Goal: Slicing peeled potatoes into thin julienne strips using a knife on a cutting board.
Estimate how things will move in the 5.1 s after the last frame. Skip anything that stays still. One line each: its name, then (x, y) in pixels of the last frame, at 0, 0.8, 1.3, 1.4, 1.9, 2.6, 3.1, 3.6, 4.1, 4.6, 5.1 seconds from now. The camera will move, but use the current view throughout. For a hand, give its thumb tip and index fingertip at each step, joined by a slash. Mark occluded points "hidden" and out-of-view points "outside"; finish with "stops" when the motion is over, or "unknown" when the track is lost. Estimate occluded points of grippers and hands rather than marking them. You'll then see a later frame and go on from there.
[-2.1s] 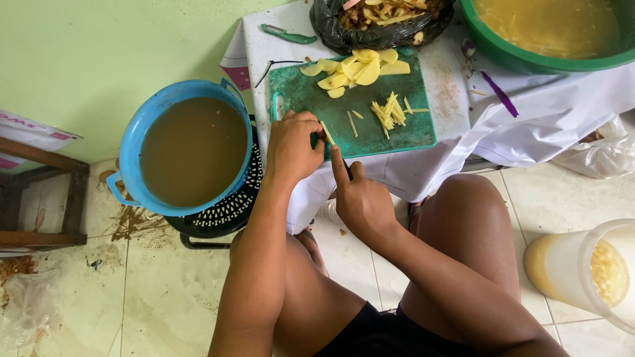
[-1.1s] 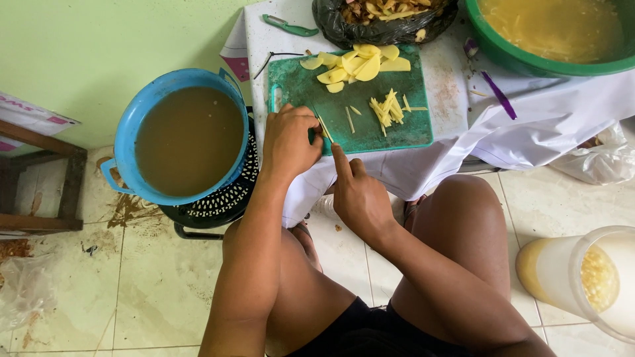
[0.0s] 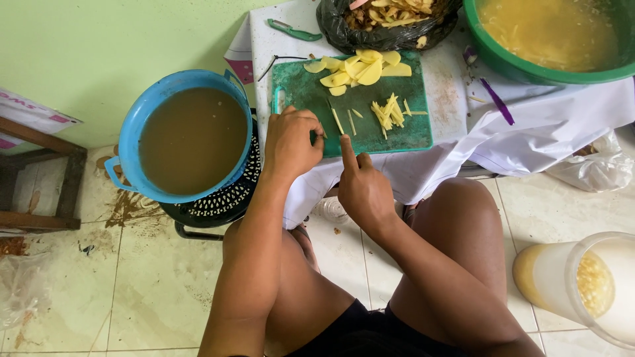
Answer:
black-handled kitchen knife: (339, 128) (324, 131) (332, 132) (328, 134) (326, 135) (337, 126) (357, 124) (357, 137) (350, 138) (345, 137) (334, 137)
yellow potato slice: (322, 133) (319, 129) (322, 133) (322, 133) (321, 130) (331, 129) (338, 128) hidden hidden hidden hidden
left hand: (317, 138)/(322, 137) (319, 138)/(322, 136) (319, 137)/(320, 134) (317, 138)/(320, 137) (317, 138)/(320, 138) (313, 134)/(316, 129) (327, 135)/(330, 133) (302, 128)/(310, 134) (302, 137)/(302, 133) (308, 126)/(310, 121) (298, 101)/(304, 93)
right hand: (353, 175)/(346, 139) (339, 176)/(331, 141) (346, 177)/(339, 143) (345, 181)/(336, 146) (343, 183)/(334, 147) (352, 166)/(344, 137) (375, 153)/(365, 128) (379, 165)/(366, 141) (370, 166)/(357, 142) (367, 168)/(355, 143) (352, 172)/(340, 146)

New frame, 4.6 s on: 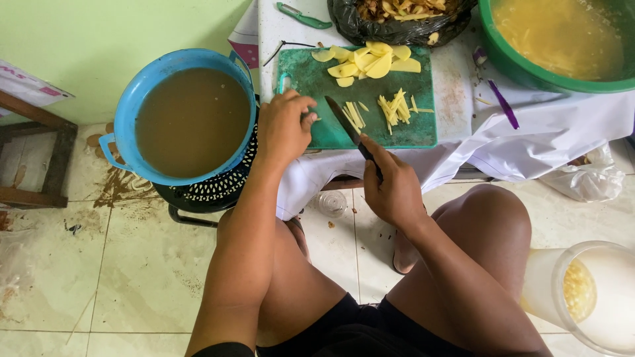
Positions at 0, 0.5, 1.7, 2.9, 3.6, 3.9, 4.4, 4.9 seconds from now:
black-handled kitchen knife: (350, 130) (338, 130) (390, 132) (406, 108) (355, 135) (347, 137) (348, 137) (342, 139)
yellow potato slice: hidden hidden hidden (336, 66) (323, 126) (327, 120) stops
small bunch of potato strips: (353, 116) (353, 116) (394, 107) hidden hidden hidden hidden hidden
left hand: (312, 116)/(315, 111) (305, 89)/(311, 81) (398, 121)/(393, 121) (351, 79)/(342, 67) (316, 119)/(324, 109) (321, 111)/(325, 105) (322, 123)/(326, 122) (325, 124)/(327, 121)
right hand: (371, 163)/(360, 137) (354, 166)/(344, 138) (392, 162)/(382, 146) (410, 142)/(414, 113) (375, 165)/(367, 140) (365, 170)/(356, 144) (364, 170)/(356, 144) (357, 178)/(347, 145)

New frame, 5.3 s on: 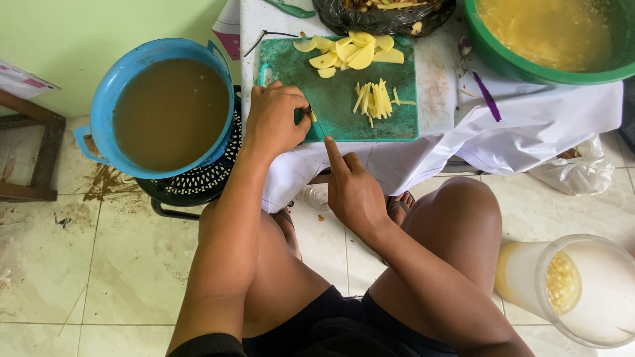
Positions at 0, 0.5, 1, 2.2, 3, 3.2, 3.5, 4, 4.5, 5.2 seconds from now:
black-handled kitchen knife: (322, 131) (321, 131) (320, 131) (317, 126) (316, 123) (317, 114) (318, 119) (316, 127) (315, 120) (314, 127)
right hand: (338, 173)/(327, 138) (336, 174)/(324, 138) (335, 175)/(323, 138) (331, 169)/(322, 134) (329, 167)/(320, 130) (331, 161)/(324, 125) (331, 165)/(324, 129) (328, 170)/(321, 133) (326, 165)/(319, 128) (327, 171)/(319, 135)

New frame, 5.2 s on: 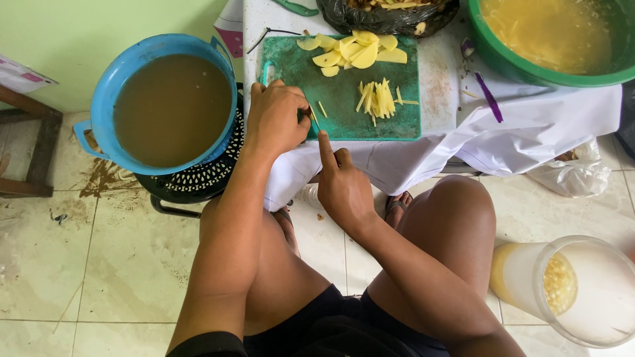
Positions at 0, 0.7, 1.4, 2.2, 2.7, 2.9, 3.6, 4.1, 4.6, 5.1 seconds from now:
black-handled kitchen knife: (317, 125) (322, 112) (315, 123) (317, 124) (313, 117) (322, 110) (312, 120) (315, 119) (314, 124) (355, 110)
small bunch of potato strips: (322, 109) (322, 108) (322, 108) (322, 108) (322, 108) (324, 108) (322, 107) (322, 107) (322, 107) (353, 99)
left hand: (305, 117)/(308, 114) (305, 116)/(307, 117) (304, 117)/(306, 115) (304, 117)/(305, 112) (301, 114)/(304, 118) (301, 115)/(305, 116) (293, 109)/(297, 110) (301, 116)/(305, 112) (285, 99)/(291, 99) (308, 113)/(321, 100)
right hand: (329, 170)/(322, 133) (334, 158)/(329, 122) (327, 168)/(319, 130) (330, 167)/(322, 132) (327, 160)/(320, 125) (334, 154)/(328, 120) (327, 165)/(317, 130) (331, 159)/(323, 127) (333, 162)/(322, 133) (372, 147)/(361, 123)

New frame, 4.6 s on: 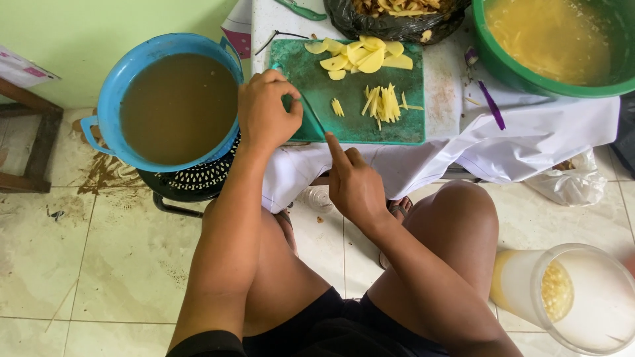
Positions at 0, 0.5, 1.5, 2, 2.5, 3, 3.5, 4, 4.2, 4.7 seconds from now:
black-handled kitchen knife: (320, 126) (361, 113) (376, 118) (418, 106) (380, 113) (364, 119) (351, 127) (352, 129) (342, 120) (345, 123)
half-moon potato slice: hidden hidden hidden (334, 62) (334, 69) (326, 70) (304, 56) (301, 122) (303, 119) (305, 116)
small bunch of potato strips: (337, 107) (361, 102) hidden hidden hidden hidden hidden hidden hidden hidden
left hand: (292, 101)/(298, 101) (315, 116)/(328, 103) (319, 72)/(333, 66) (325, 71)/(324, 64) (323, 72)/(320, 67) (314, 66)/(310, 61) (288, 55)/(289, 50) (295, 107)/(300, 99) (299, 102)/(298, 96) (300, 124)/(304, 112)
right hand: (338, 164)/(328, 135) (377, 151)/(367, 126) (387, 149)/(381, 121) (431, 142)/(429, 110) (400, 149)/(397, 119) (379, 143)/(371, 117) (372, 151)/(362, 132) (369, 152)/(365, 131) (356, 139)/(350, 120) (359, 155)/(354, 128)

